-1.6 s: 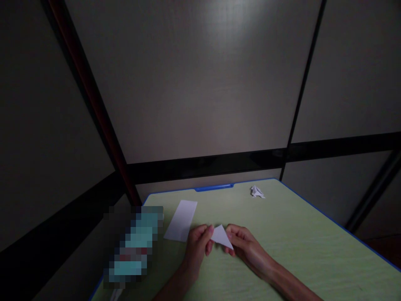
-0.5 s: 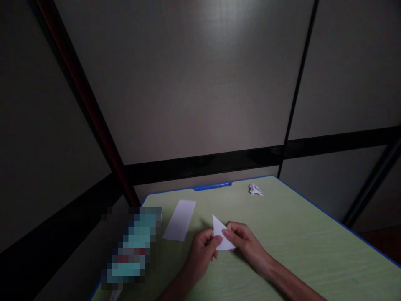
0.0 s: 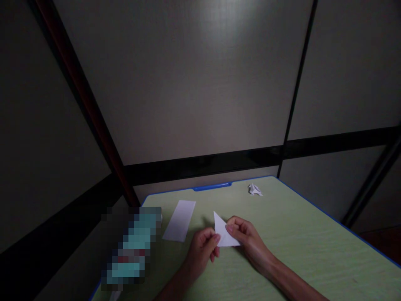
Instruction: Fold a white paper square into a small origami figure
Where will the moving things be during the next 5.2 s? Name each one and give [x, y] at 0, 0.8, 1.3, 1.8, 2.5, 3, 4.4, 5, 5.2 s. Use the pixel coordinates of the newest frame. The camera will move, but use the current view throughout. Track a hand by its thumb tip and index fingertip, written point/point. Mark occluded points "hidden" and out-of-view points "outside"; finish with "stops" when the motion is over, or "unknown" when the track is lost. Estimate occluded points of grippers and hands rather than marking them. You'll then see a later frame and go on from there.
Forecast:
white creased origami paper: [224, 232] [220, 232] [224, 224] [223, 222] [226, 233] [218, 231] [220, 256] [221, 253] [220, 250]
left hand: [220, 234]/[217, 248] [218, 232]/[222, 239] [215, 230]/[213, 241] [214, 228]/[214, 234] [234, 264]/[226, 229] [207, 225]/[206, 221] [216, 229]/[217, 232] [220, 235]/[220, 228] [218, 232]/[219, 223]
right hand: [228, 226]/[230, 234] [223, 239]/[217, 232] [232, 218]/[224, 227] [230, 223]/[222, 224] [223, 235]/[222, 236] [221, 243]/[221, 247] [222, 236]/[226, 219] [227, 225]/[226, 236] [229, 221]/[229, 234]

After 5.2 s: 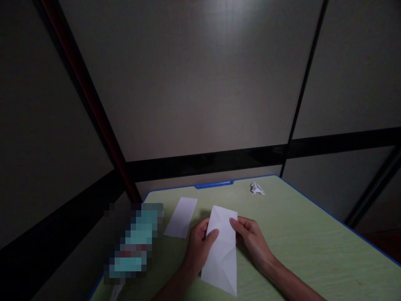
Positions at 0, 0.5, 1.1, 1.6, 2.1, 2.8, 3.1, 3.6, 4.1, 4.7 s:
white creased origami paper: [222, 248] [223, 241] [225, 247] [224, 249] [226, 249] [220, 249] [222, 254] [226, 253] [228, 255] [229, 257]
left hand: [220, 230]/[221, 221] [222, 232]/[221, 224] [221, 233]/[224, 224] [219, 235]/[226, 226] [219, 232]/[224, 234] [210, 233]/[216, 229] [214, 232]/[221, 223] [223, 233]/[223, 240] [226, 235]/[226, 242] [222, 235]/[222, 245]
right hand: [231, 220]/[231, 233] [230, 223]/[225, 217] [228, 226]/[226, 227] [230, 226]/[229, 220] [231, 228]/[230, 228] [238, 227]/[233, 226] [240, 227]/[239, 231] [241, 213]/[234, 210] [229, 224]/[231, 230] [228, 227]/[231, 231]

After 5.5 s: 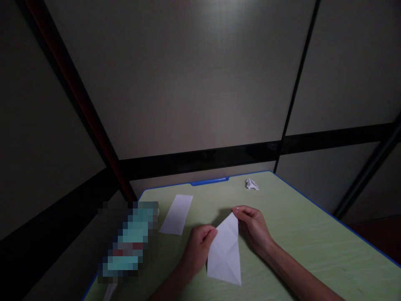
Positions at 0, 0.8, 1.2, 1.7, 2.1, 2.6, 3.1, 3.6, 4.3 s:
white creased origami paper: [226, 251] [225, 246] [223, 249] [222, 243] [219, 252] [217, 255] [218, 255] [220, 255] [218, 252]
left hand: [217, 230]/[216, 243] [215, 226]/[210, 240] [216, 225]/[215, 236] [215, 229]/[219, 219] [214, 231]/[222, 233] [216, 230]/[214, 229] [220, 232]/[221, 232] [218, 237]/[219, 226] [215, 230]/[213, 222]
right hand: [233, 211]/[233, 214] [234, 217]/[230, 207] [225, 225]/[227, 225] [229, 218]/[230, 219] [230, 230]/[229, 226] [224, 234]/[220, 223] [218, 233]/[217, 225] [218, 225]/[222, 226] [223, 228]/[220, 230]

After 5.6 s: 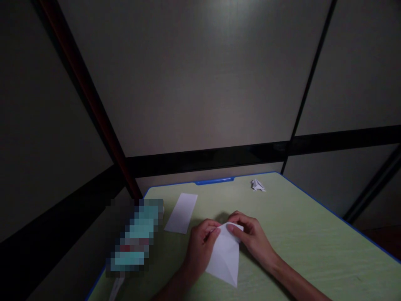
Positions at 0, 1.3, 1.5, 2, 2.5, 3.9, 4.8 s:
white creased origami paper: [225, 253] [226, 257] [226, 257] [227, 261] [227, 263] [222, 256] [226, 252]
left hand: [220, 228]/[221, 230] [222, 229]/[223, 240] [222, 230]/[222, 240] [223, 233]/[223, 243] [223, 241]/[226, 245] [222, 228]/[219, 237] [222, 229]/[221, 233]
right hand: [229, 225]/[228, 229] [231, 225]/[234, 230] [231, 227]/[233, 232] [226, 232]/[230, 234] [227, 231]/[230, 236] [221, 241]/[224, 234] [224, 235]/[218, 226]

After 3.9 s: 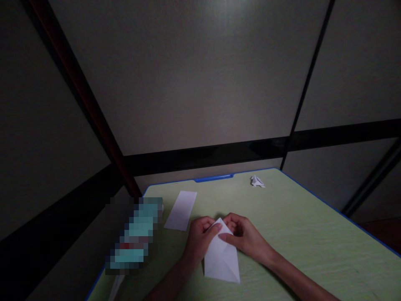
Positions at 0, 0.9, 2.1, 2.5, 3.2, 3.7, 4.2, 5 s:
white creased origami paper: [222, 253] [226, 248] [230, 264] [230, 261] [228, 250] [230, 219] [225, 220] [225, 226]
left hand: [222, 224]/[218, 233] [221, 225]/[221, 229] [226, 233]/[218, 238] [218, 223]/[209, 236] [217, 223]/[212, 233] [222, 228]/[215, 238] [217, 219]/[216, 223] [220, 222]/[219, 216]
right hand: [221, 238]/[224, 230] [223, 231]/[218, 222] [223, 232]/[228, 237] [224, 228]/[228, 236] [225, 232]/[223, 224] [235, 212]/[241, 198] [224, 226]/[224, 221] [228, 220]/[222, 225]

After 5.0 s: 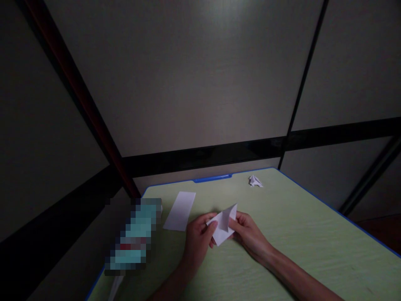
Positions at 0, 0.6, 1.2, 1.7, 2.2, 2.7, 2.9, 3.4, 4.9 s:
white creased origami paper: [223, 226] [226, 233] [226, 233] [226, 233] [226, 233] [227, 232] [227, 232] [228, 233] [227, 235]
left hand: [218, 222]/[217, 216] [220, 229]/[222, 232] [220, 226]/[224, 225] [220, 225]/[222, 223] [220, 227]/[221, 222] [217, 226]/[219, 220] [214, 226]/[218, 221] [223, 226]/[223, 231] [222, 226]/[223, 235]
right hand: [226, 219]/[221, 224] [224, 223]/[225, 228] [224, 226]/[226, 227] [229, 227]/[223, 220] [231, 230]/[222, 222] [230, 224]/[225, 226] [231, 225]/[226, 229] [229, 225]/[221, 221] [226, 221]/[229, 229]

